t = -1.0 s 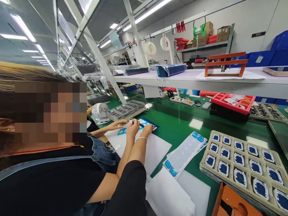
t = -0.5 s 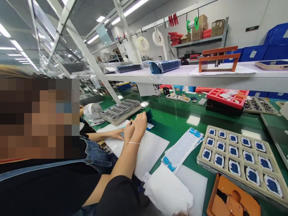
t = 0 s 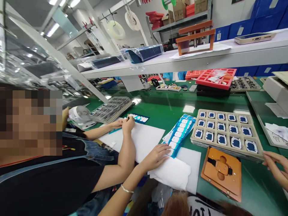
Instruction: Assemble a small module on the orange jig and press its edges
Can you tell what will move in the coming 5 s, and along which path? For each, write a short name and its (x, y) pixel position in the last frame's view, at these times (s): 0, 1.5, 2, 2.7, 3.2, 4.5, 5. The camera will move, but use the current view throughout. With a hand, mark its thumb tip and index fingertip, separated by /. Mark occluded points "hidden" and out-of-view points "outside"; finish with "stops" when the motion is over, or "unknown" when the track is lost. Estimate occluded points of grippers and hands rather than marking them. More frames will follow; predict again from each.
blue film strip with white stickers: (180, 136) (188, 136) (186, 137) (185, 141) (174, 143) (245, 130) (241, 133)
left hand: (168, 157)/(173, 153) (176, 147)/(175, 136) (179, 138)/(175, 133) (176, 130)/(172, 131) (174, 131)/(170, 132) (233, 136)/(221, 142) (232, 141)/(237, 139)
right hand: (267, 156)/(262, 150) (262, 157)/(256, 154) (263, 156)/(257, 153) (262, 156)/(255, 153) (262, 156)/(256, 155) (234, 136)/(230, 127) (244, 132)/(242, 132)

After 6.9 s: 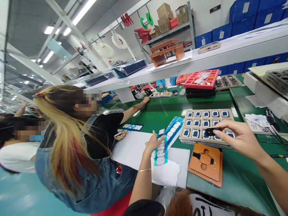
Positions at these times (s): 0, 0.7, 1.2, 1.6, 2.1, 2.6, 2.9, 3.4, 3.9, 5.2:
black adhesive pad: (211, 131) (209, 133) (213, 136) (208, 136) (205, 135) (199, 141) (192, 153) (199, 151) (205, 136) (204, 154)
right hand: (215, 130)/(214, 131) (214, 132)/(212, 133) (216, 134)/(215, 134) (213, 133)/(212, 135) (210, 133)/(208, 135) (203, 140)/(200, 142) (197, 151)/(194, 153) (195, 155)/(197, 153) (201, 141)/(202, 133) (204, 159)/(201, 148)

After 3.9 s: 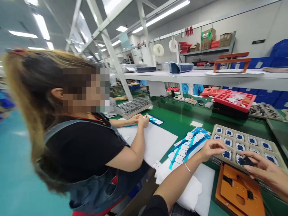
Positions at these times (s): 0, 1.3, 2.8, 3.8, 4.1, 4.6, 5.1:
black adhesive pad: (247, 162) (241, 185) (245, 188) (240, 186) (242, 188) hidden hidden
small white and blue module: (271, 160) (271, 160) (279, 176) (253, 185) (250, 182) (248, 179) (248, 176)
left hand: (225, 152)/(224, 151) (234, 172)/(236, 157) (238, 195)/(243, 191) (236, 189)/(241, 191) (237, 190)/(241, 190) (239, 188)/(242, 176) (240, 184)/(244, 176)
right hand: (244, 166)/(240, 157) (240, 191)/(237, 175) (282, 186)/(276, 176) (241, 190)/(254, 186) (248, 192)/(251, 185) (246, 189)/(252, 181) (253, 193)/(259, 192)

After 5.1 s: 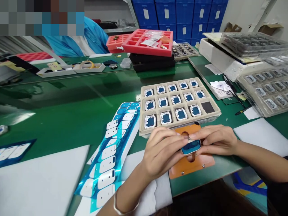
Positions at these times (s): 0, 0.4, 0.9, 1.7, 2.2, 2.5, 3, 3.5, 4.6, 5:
small white and blue module: (191, 146) (193, 147) (191, 145) (186, 148) (186, 148) (187, 149) hidden hidden (190, 151) (186, 151)
left hand: (187, 152)/(188, 142) (188, 152)/(191, 145) (192, 153)/(189, 136) (170, 136)/(174, 135) (171, 135)/(176, 134) (170, 134)/(173, 134) (138, 121)/(153, 122) (153, 127)/(160, 130) (198, 163)/(191, 132) (199, 165)/(191, 131)
right hand: (200, 154)/(205, 150) (202, 147)/(203, 150) (195, 152)/(194, 146) (190, 152)/(187, 147) (189, 154)/(186, 148) (189, 153)/(185, 145) (177, 160)/(154, 151) (172, 166)/(154, 153) (198, 141)/(191, 137) (196, 139)/(190, 136)

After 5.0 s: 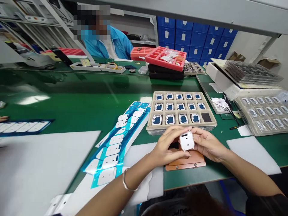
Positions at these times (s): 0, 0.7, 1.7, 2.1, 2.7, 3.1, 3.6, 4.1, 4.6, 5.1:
small white and blue module: (187, 141) (187, 144) (179, 135) (179, 135) (191, 151) (191, 153) (191, 156) stops
white backing paper: (187, 141) (188, 144) (211, 146) (206, 147) (205, 143) stops
left hand: (193, 159)/(192, 129) (193, 161)/(194, 131) (172, 138)/(185, 120) (170, 142)/(184, 118) (192, 164)/(201, 134) (191, 168)/(202, 141) (190, 173)/(203, 142) (191, 174)/(204, 143) (192, 172)/(204, 142) (191, 174)/(204, 143)
right hand: (194, 137)/(190, 136) (191, 143)/(189, 141) (209, 147)/(213, 144) (207, 145)/(206, 145) (194, 153)/(190, 142) (195, 148)/(191, 145) (193, 151)/(190, 148) (196, 155)/(191, 149) (195, 155)/(191, 147) (196, 155)/(191, 146)

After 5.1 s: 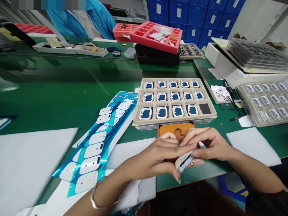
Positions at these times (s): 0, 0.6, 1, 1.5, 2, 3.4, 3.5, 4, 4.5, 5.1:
left hand: (184, 183)/(201, 144) (184, 187)/(202, 147) (186, 184)/(203, 148) (185, 184)/(202, 146) (186, 185)/(203, 146) (184, 184)/(202, 148) (184, 185)/(202, 148) (186, 184)/(203, 149) (186, 188)/(204, 147) (187, 182)/(203, 150)
right hand: (190, 158)/(184, 150) (190, 159)/(184, 151) (190, 159)/(184, 152) (191, 159)/(184, 152) (190, 159)/(183, 151) (189, 162)/(183, 155) (189, 163)/(184, 155) (188, 164)/(185, 156) (187, 164)/(186, 157) (184, 168)/(193, 157)

